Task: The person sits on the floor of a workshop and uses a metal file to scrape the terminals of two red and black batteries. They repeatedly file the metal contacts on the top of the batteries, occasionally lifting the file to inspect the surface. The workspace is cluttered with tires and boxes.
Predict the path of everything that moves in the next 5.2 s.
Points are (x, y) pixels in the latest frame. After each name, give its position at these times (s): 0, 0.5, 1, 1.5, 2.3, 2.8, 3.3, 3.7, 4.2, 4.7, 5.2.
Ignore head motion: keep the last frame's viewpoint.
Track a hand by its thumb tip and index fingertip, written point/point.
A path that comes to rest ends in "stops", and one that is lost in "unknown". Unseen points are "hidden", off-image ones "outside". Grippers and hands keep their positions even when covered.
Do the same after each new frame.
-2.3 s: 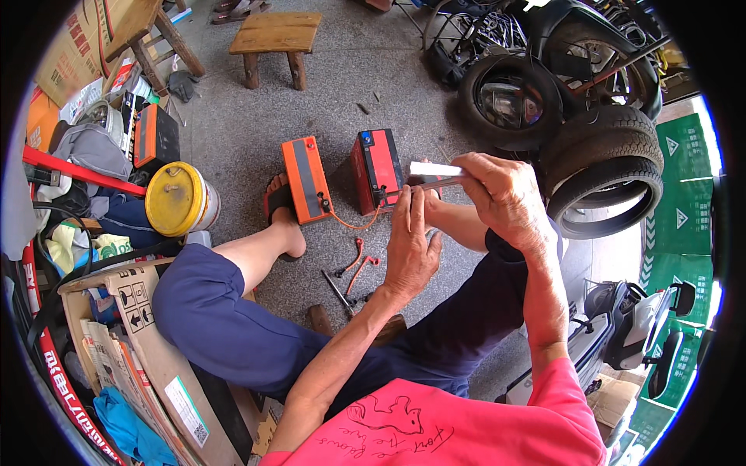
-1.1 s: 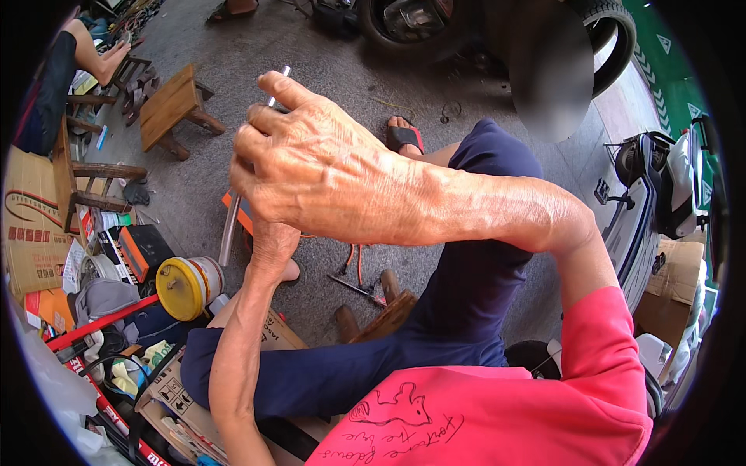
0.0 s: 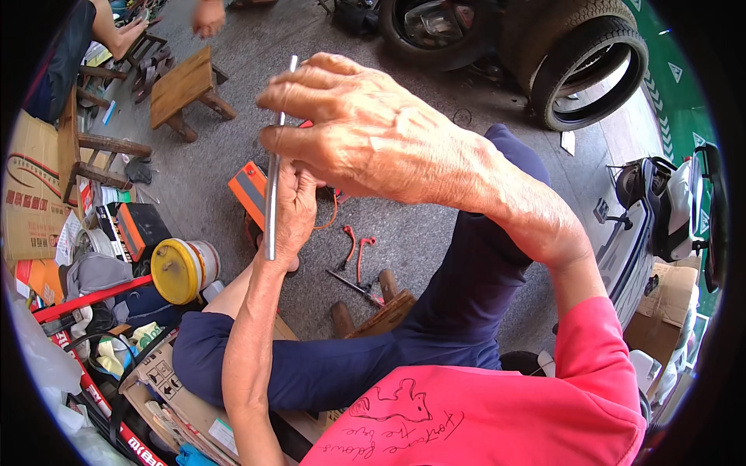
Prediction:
metal T-handle socket wrench: (276, 157) (297, 157) (313, 170) (304, 171) (302, 164) (293, 183) (300, 190) (308, 185) (238, 179) (208, 199) (212, 204)
left hand: (313, 162)/(314, 154) (322, 165)/(324, 155) (321, 166)/(323, 154) (320, 195)/(314, 188) (357, 249)/(334, 209) (304, 208)/(296, 188) (324, 194)/(322, 204) (322, 195)/(323, 200) (306, 191)/(305, 191) (275, 211)/(276, 203) (276, 214)/(275, 206)
right hand: (307, 171)/(285, 143) (304, 138)/(322, 124) (307, 168)/(296, 150) (302, 178)/(290, 177) (295, 173)/(296, 169) (284, 177)/(280, 175) (287, 199)/(283, 182) (290, 198)/(289, 171) (211, 192)/(227, 156) (188, 214)/(216, 187) (194, 220)/(216, 194)

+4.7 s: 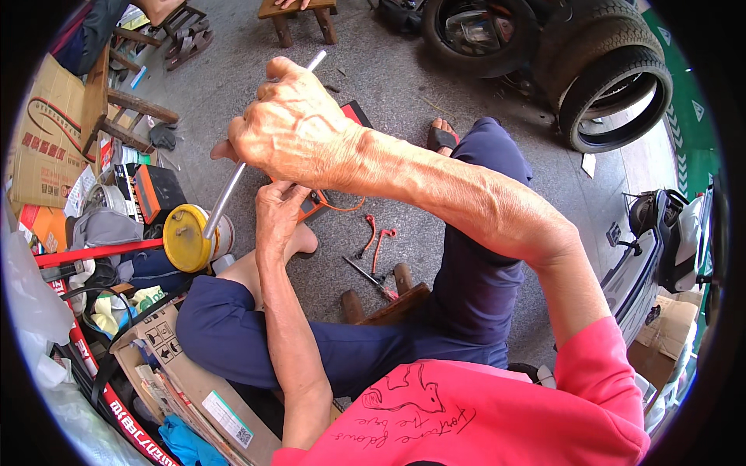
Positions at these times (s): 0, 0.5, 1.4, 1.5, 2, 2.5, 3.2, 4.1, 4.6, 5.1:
metal T-handle socket wrench: (248, 156) (250, 164) (259, 173) (260, 175) (266, 182) (255, 200) (244, 184) (257, 182) (263, 182) (248, 163)
left hand: (311, 183)/(312, 176) (310, 186)/(310, 180) (309, 205)/(278, 170) (284, 180)/(277, 164) (285, 177)/(278, 158) (286, 189)/(285, 174) (285, 179)/(276, 158) (295, 182)/(286, 164) (291, 178)/(294, 173) (299, 177)/(298, 167)
right hand: (230, 163)/(266, 140) (233, 173)/(261, 150) (255, 184)/(254, 171) (239, 159)/(248, 150) (282, 184)/(247, 160) (270, 196)/(260, 178) (255, 173)/(257, 154) (263, 182)/(252, 163) (259, 178)/(242, 158) (251, 164)/(277, 147)

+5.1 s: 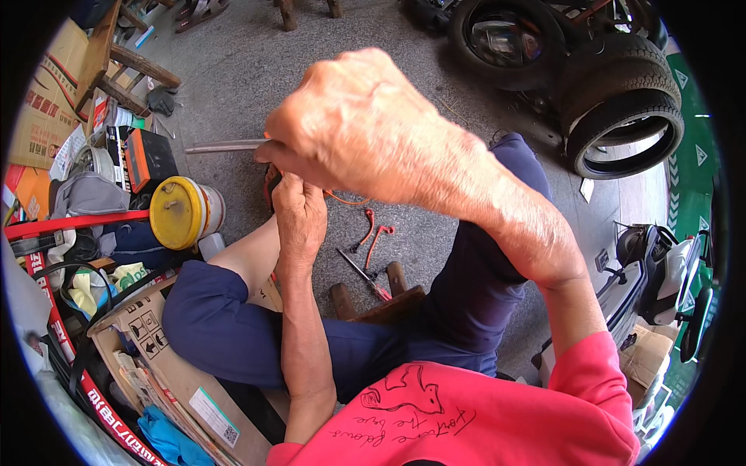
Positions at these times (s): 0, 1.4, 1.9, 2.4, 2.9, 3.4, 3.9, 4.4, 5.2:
metal T-handle socket wrench: (262, 144) (319, 184) (310, 167) (297, 143) (277, 103) (280, 118) (288, 206) (297, 160) (261, 57)
left hand: (313, 166)/(312, 154) (308, 234)/(315, 218) (365, 109)/(364, 86) (452, 71)/(452, 44) (496, 86)/(494, 60) (443, 112)/(439, 90) (343, 154)/(341, 133) (317, 173)/(317, 149) (274, 102)/(278, 98)
right hand: (276, 149)/(309, 133) (239, 173)/(215, 176) (234, 153)/(239, 164) (257, 135)/(250, 122) (275, 236)/(260, 194) (214, 221)/(255, 204) (229, 185)/(231, 129) (277, 176)/(228, 107) (241, 75)/(222, 51)

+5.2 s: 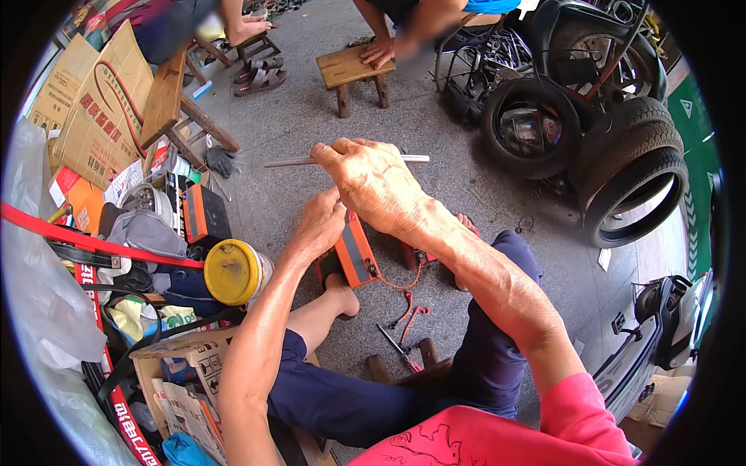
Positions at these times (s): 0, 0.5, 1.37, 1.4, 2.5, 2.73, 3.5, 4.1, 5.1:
metal T-handle socket wrench: (345, 161) (349, 162) (365, 154) (364, 157) (326, 164) (314, 182) (329, 181) (315, 189) (310, 196)
left hand: (349, 198)/(349, 192) (349, 194)/(350, 190) (349, 195)/(345, 189) (347, 193)/(343, 182) (343, 187)/(344, 192) (337, 177)/(343, 186) (343, 188)/(350, 176) (345, 179)/(344, 186) (339, 172)/(336, 186)
right hand: (337, 180)/(322, 156) (344, 184)/(330, 159) (333, 183)/(325, 167) (330, 181)/(323, 166) (293, 252)/(310, 232) (401, 182)/(415, 163) (406, 239)/(418, 233) (393, 272)/(400, 271) (392, 275)/(395, 271)

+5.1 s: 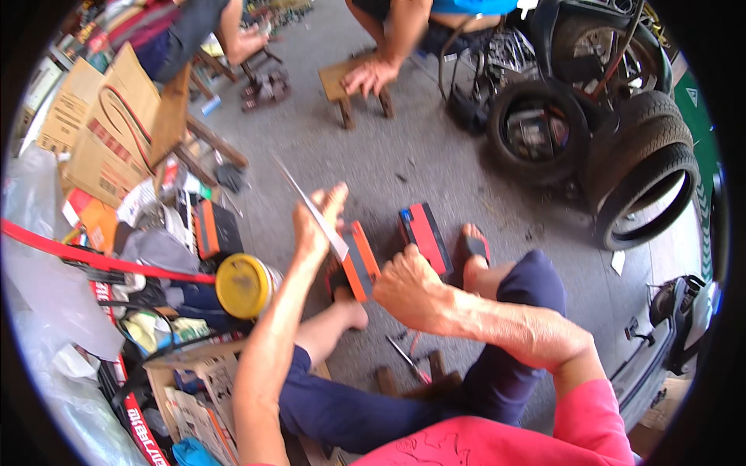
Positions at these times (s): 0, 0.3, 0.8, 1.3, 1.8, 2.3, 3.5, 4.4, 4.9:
metal T-handle socket wrench: (315, 212) (322, 179) (310, 189) (296, 208) (280, 202) (275, 207) (188, 228) (440, 156) (420, 153)
left hand: (342, 189)/(341, 202) (344, 199)/(349, 184) (344, 197)/(333, 202) (297, 173)/(318, 204) (277, 176)/(304, 202) (270, 182)/(297, 208) (174, 207)/(211, 223) (455, 178)/(447, 167) (428, 191)/(429, 178)
right hand: (395, 292)/(398, 287) (397, 314)/(392, 298) (399, 321)/(396, 304) (390, 284)/(391, 274) (358, 233)/(361, 224) (365, 254)/(372, 248) (371, 255)/(373, 245) (416, 156)/(436, 155) (415, 163)/(416, 149)

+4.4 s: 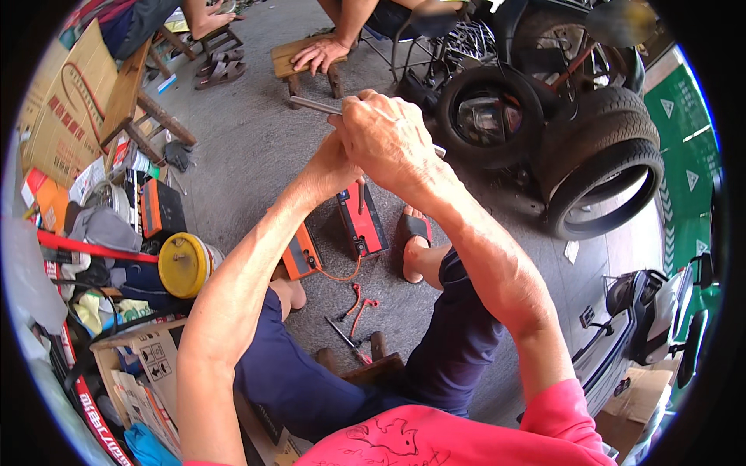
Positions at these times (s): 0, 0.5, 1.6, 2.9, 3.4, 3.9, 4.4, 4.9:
metal T-handle socket wrench: (364, 126) (347, 126) (341, 115) (332, 134) (337, 127) (329, 130) (336, 132) (304, 138)
left hand: (379, 148)/(373, 139) (357, 164)/(359, 153) (352, 152)/(349, 144) (356, 145)/(339, 152) (359, 130)/(359, 138) (349, 145)/(356, 132) (363, 138)/(337, 148) (321, 112)/(327, 143)
right hand: (336, 124)/(358, 124) (338, 133)/(341, 120) (283, 136)/(308, 114) (450, 133)/(446, 129) (433, 146)/(441, 140) (423, 155)/(438, 149) (424, 161)/(436, 153) (356, 202)/(361, 189)

